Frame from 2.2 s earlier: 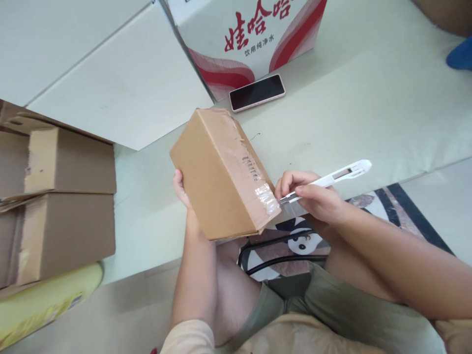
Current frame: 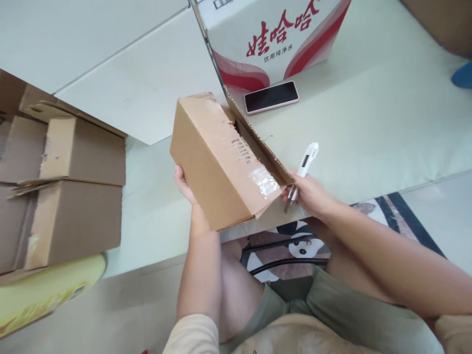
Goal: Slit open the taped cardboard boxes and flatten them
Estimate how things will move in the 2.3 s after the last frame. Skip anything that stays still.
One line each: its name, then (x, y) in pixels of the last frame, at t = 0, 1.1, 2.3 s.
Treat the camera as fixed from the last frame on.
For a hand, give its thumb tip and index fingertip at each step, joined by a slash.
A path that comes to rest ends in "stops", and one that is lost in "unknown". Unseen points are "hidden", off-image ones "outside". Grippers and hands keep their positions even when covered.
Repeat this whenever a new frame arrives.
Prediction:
white utility knife: (302, 174) (310, 184) (295, 183)
right hand: (279, 180)/(283, 185) (277, 190)/(271, 182) (275, 187)/(269, 170)

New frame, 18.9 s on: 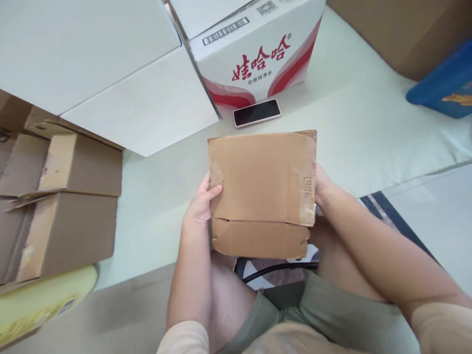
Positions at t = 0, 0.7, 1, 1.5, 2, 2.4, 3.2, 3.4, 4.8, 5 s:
small brown cardboard box with tape: (262, 192) (233, 150) (234, 153) (416, 41) (320, 32) stops
white utility knife: hidden (284, 195) (316, 191) (402, 183) (346, 52) (322, 86) (44, 266) (51, 266) (242, 277) (230, 280)
brown cardboard box with notched flaps: (59, 236) (59, 236) (59, 236) (59, 236) (59, 236) (59, 236) (50, 252) (65, 244) (195, 235) (191, 234)
left hand: (223, 188)/(220, 169) (201, 169)/(190, 165) (196, 170)/(195, 165) (184, 174)/(195, 168) (179, 176)/(192, 175) (179, 177)/(191, 176) (131, 206)/(138, 206) (126, 211)/(131, 215) (93, 229)/(120, 232) (96, 227)/(126, 208)
right hand: (289, 159)/(288, 165) (269, 173)/(275, 169) (262, 180)/(273, 184) (416, 123)/(458, 137) (327, 73)/(333, 66) (310, 107)/(316, 104) (52, 254)/(30, 264) (61, 255)/(33, 267) (230, 268)/(224, 250) (219, 261)/(205, 248)

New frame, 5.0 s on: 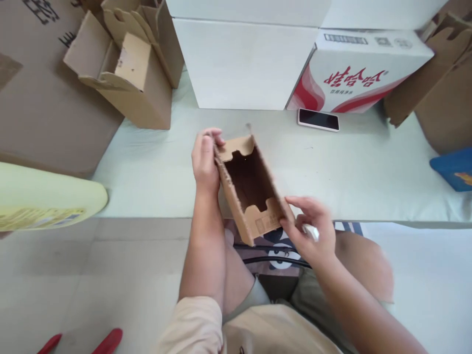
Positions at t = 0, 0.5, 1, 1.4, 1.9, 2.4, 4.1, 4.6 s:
white utility knife: (310, 232) (314, 225) (303, 228) (289, 209) (307, 154) (284, 161) (375, 216) hidden
brown cardboard box with notched flaps: (252, 189) (243, 183) (252, 146) (244, 171) (259, 189) (264, 196) (269, 174) hidden
left hand: (205, 136)/(220, 135) (209, 153)/(220, 145) (195, 139)/(223, 143) (222, 147)/(219, 134) (237, 158)/(236, 157) (233, 160)/(235, 150) (178, 150)/(190, 168) unknown
right hand: (283, 218)/(291, 199) (300, 213)/(286, 206) (296, 226)/(274, 176) (282, 196)/(252, 192) (265, 143)/(278, 149) (252, 152)/(254, 152) (348, 188)/(353, 181) unknown

